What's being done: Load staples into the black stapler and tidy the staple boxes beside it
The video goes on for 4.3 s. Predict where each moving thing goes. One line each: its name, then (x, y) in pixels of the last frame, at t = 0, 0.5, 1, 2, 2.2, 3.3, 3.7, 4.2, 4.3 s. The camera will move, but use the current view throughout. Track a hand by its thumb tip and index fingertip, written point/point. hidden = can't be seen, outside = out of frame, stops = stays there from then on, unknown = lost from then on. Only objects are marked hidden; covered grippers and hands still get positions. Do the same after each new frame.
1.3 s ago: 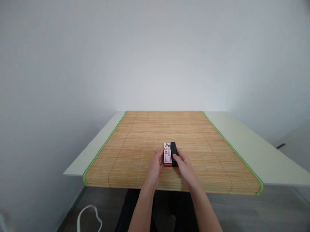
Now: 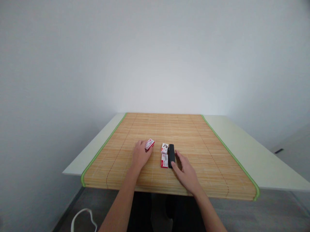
black stapler: (171, 155) (171, 155) (171, 155) (173, 155) (172, 153) (163, 150) (164, 150) (167, 150) (167, 150)
red and white staple box: (150, 144) (144, 155) (144, 154) stops
red and white staple box: (165, 161) (165, 161) (165, 161) (162, 165) (163, 167) stops
left hand: (151, 147)/(149, 143) (147, 157)/(143, 151) (159, 148)/(158, 143) (162, 170)/(167, 155) (163, 174)/(167, 155) (169, 168)/(165, 154) stops
right hand: (174, 163)/(176, 151) (174, 163)/(176, 152) (174, 163)/(176, 151) (176, 162)/(176, 153) (175, 158)/(174, 151) (159, 152)/(159, 149) unknown

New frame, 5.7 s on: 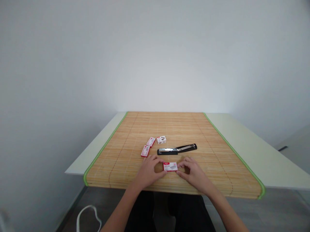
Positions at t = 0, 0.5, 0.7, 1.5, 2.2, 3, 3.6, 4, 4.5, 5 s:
red and white staple box: (170, 166) (170, 166) (172, 166) (172, 166) (172, 166) (172, 166) (163, 167) (162, 166) (174, 164) (170, 166)
left hand: (166, 172)/(166, 163) (167, 173)/(166, 163) (165, 172)/(162, 164) (169, 181)/(164, 157) (169, 181)/(164, 156) (169, 180)/(164, 157) (164, 171)/(164, 162) (163, 170)/(164, 162) (158, 171)/(161, 163) (162, 171)/(165, 163)
right hand: (178, 172)/(178, 170) (179, 171)/(177, 163) (180, 171)/(178, 164) (169, 157)/(168, 151) (166, 154)/(166, 151) (163, 149)/(163, 150) (165, 164)/(165, 166) (164, 165)/(164, 167) (181, 169)/(178, 161) (176, 171)/(174, 166)

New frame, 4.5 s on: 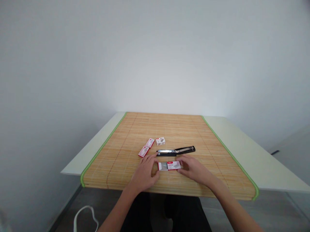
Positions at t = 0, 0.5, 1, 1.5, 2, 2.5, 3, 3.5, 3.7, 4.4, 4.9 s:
black stapler: (175, 152) (175, 152) (175, 152) (174, 151) (168, 151) (177, 152) (177, 152) (177, 152) (178, 152) (175, 154) (173, 159)
red and white staple box: (150, 143) (150, 143) (150, 143) (150, 143) (150, 143) (151, 143) (136, 139) stops
red and white staple box: (172, 166) (169, 167) (169, 167) (169, 167) (169, 167) (169, 167) (169, 167) (168, 167) (168, 167) (135, 153) (135, 153)
left hand: (157, 172)/(160, 164) (161, 172)/(164, 164) (164, 173)/(165, 161) (166, 174)/(165, 158) (165, 174)/(165, 160) (154, 150)/(155, 141) (135, 146)/(140, 139) (166, 164)/(169, 160) (164, 167)/(166, 161) (137, 152)/(137, 146) (138, 152)/(136, 141)
right hand: (179, 170)/(176, 163) (174, 172)/(172, 167) (187, 158)/(189, 160) (181, 147)/(179, 143) (168, 154)/(166, 149) (178, 154)/(177, 152) (178, 155)/(177, 152) (178, 154)/(177, 152) (178, 154)/(177, 152) (177, 158)/(174, 151) (160, 143)/(158, 138)

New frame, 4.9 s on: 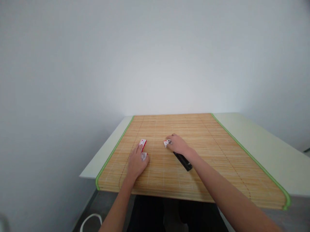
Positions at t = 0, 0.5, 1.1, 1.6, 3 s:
black stapler: (184, 161) (184, 161) (158, 157) (148, 151) (149, 152)
small white printed box: (168, 143) (148, 144) stops
left hand: (147, 155)/(144, 144) (146, 154)/(144, 145) (141, 150)/(142, 144) (140, 150)/(141, 144) (178, 162)/(178, 153)
right hand: (169, 145)/(166, 140) (156, 144)/(152, 137) (158, 147)/(159, 141) (152, 144)/(153, 139) (182, 163)/(181, 152)

